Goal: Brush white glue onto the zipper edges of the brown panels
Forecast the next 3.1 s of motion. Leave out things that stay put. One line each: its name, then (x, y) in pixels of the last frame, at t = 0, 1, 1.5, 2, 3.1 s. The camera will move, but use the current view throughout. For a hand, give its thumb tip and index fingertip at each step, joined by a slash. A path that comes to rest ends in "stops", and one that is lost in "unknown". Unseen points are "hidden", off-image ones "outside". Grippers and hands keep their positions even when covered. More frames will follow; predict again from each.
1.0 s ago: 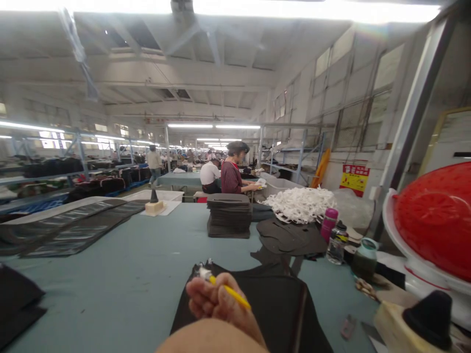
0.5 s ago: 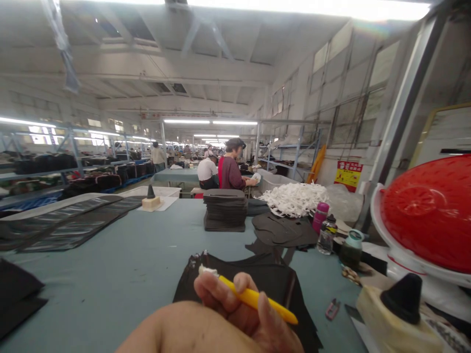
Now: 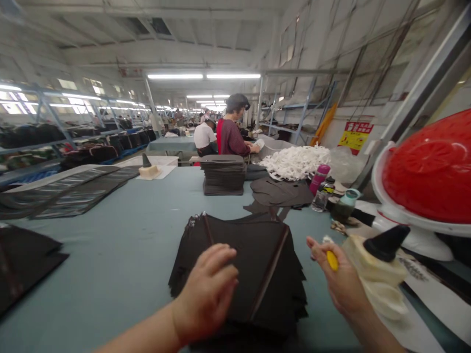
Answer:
yellow-handled glue brush: (330, 257) (298, 242) (295, 232) (297, 242) (292, 231)
stack of dark brown zippered panels: (239, 275) (239, 244) (234, 235) (243, 261) (251, 258)
left hand: (233, 286)/(239, 277) (202, 239)/(187, 235) unknown
right hand: (314, 248)/(320, 253) (284, 245)/(289, 247) (286, 241)/(285, 240) (296, 247)/(287, 245) (281, 234)/(285, 235)

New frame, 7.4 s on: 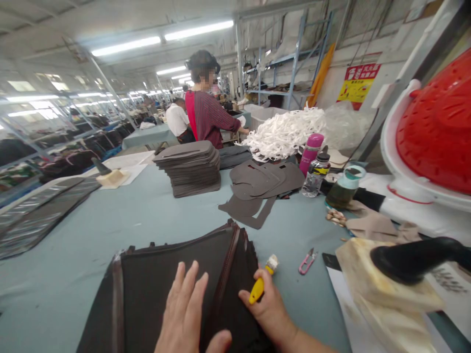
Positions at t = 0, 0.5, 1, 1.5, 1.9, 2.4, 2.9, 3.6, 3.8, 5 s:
yellow-handled glue brush: (263, 279) (256, 306) (281, 219) (251, 219) (249, 217) (247, 219) (255, 234) (241, 209) (237, 217) (244, 212)
stack of dark brown zippered panels: (180, 304) (172, 324) (168, 316) (168, 306) (168, 305) (166, 303) (160, 310) (160, 307) (161, 308) (156, 313)
left hand: (208, 323)/(204, 281) (215, 284)/(213, 258) (227, 257)/(218, 246) (222, 254)/(219, 246) (221, 255)/(222, 247) (224, 249)/(221, 253) (226, 258)/(224, 266) (221, 258)/(225, 252) (220, 257)/(224, 252) (218, 251)/(218, 250)
right hand: (243, 291)/(254, 278) (237, 325)/(244, 303) (281, 208)/(273, 216) (243, 217)/(245, 222) (242, 217)/(244, 221) (240, 221)/(243, 223) (251, 244)/(254, 249) (234, 209)/(236, 212) (232, 217)/(235, 219) (240, 212)/(242, 213)

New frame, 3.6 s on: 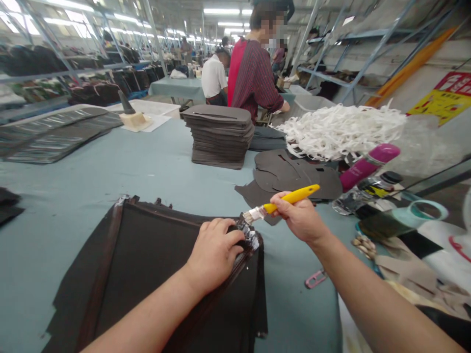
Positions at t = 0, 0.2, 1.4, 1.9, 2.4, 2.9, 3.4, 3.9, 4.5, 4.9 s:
yellow-handled glue brush: (280, 203) (271, 210) (298, 212) (304, 208) (275, 214) (274, 219) (281, 218) (287, 200) (260, 197) (272, 191)
stack of dark brown zippered panels: (166, 277) (166, 278) (161, 283) (165, 284) (169, 281) (171, 277) (176, 271) (176, 268) stops
left hand: (238, 247)/(245, 242) (238, 246)/(244, 241) (238, 238)/(238, 237) (236, 236)/(233, 249) (228, 248)/(230, 229) (234, 242)/(232, 235) (232, 241)/(229, 247) (223, 224)/(223, 225) (222, 237)/(227, 222) (226, 238)/(231, 235)
right hand: (272, 200)/(271, 204) (267, 208)/(267, 211) (296, 212)/(291, 212) (304, 200)/(299, 201) (265, 211)/(264, 216) (268, 218)/(266, 222) (274, 218)/(268, 222) (280, 197)/(277, 201) (254, 192)/(254, 197) (269, 182)/(267, 188)

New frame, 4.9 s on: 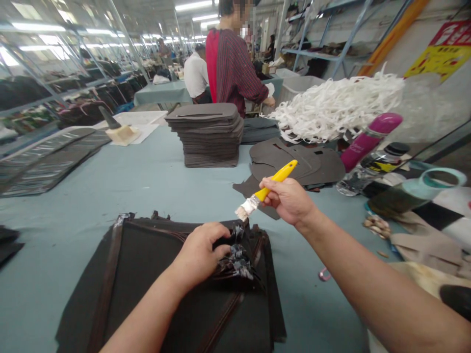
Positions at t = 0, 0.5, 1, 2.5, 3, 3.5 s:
yellow-handled glue brush: (266, 189) (263, 189) (250, 200) (282, 191) (271, 194) (267, 195)
stack of dark brown zippered panels: (174, 286) (172, 288) (167, 290) (184, 281) (187, 273) (189, 270)
left hand: (225, 247)/(231, 243) (229, 242)/(237, 242) (229, 239)/(238, 242) (234, 229)/(241, 222) (240, 230)/(244, 221) (237, 218)/(235, 219)
right hand: (261, 180)/(261, 187) (250, 188)/(252, 193) (241, 200)/(246, 205) (277, 184)/(276, 190) (265, 191)/(264, 195) (263, 190)/(260, 195)

